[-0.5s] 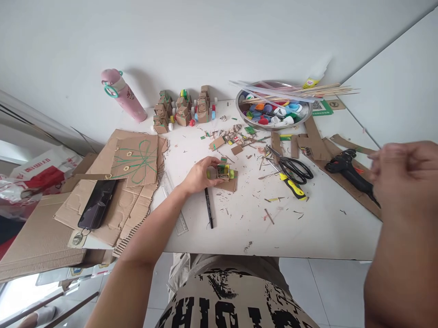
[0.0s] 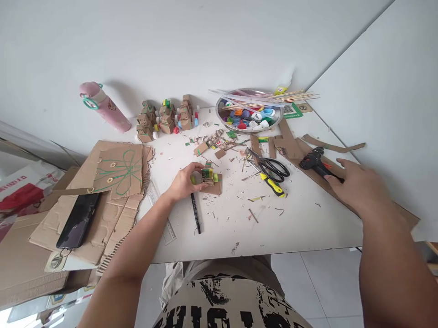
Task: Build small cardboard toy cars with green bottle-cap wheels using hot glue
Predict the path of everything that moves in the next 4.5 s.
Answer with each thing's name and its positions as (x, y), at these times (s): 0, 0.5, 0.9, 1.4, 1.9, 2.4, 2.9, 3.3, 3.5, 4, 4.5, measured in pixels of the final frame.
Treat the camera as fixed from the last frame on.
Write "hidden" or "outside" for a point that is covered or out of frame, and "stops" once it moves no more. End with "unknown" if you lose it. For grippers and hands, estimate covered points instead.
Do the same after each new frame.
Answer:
black hot glue gun: (291, 170) (259, 173) (231, 176) (227, 177) (226, 177) (226, 182) (226, 188) (232, 188) (236, 187) (236, 182) (232, 178)

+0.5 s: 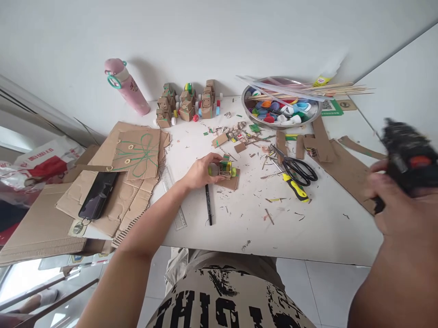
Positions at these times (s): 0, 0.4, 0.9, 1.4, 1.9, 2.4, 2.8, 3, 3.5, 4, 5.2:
black hot glue gun: (284, 172) (253, 171) (247, 172) (247, 172) (247, 177) (249, 184) (257, 184) (261, 184) (262, 178) (259, 173) (320, 174)

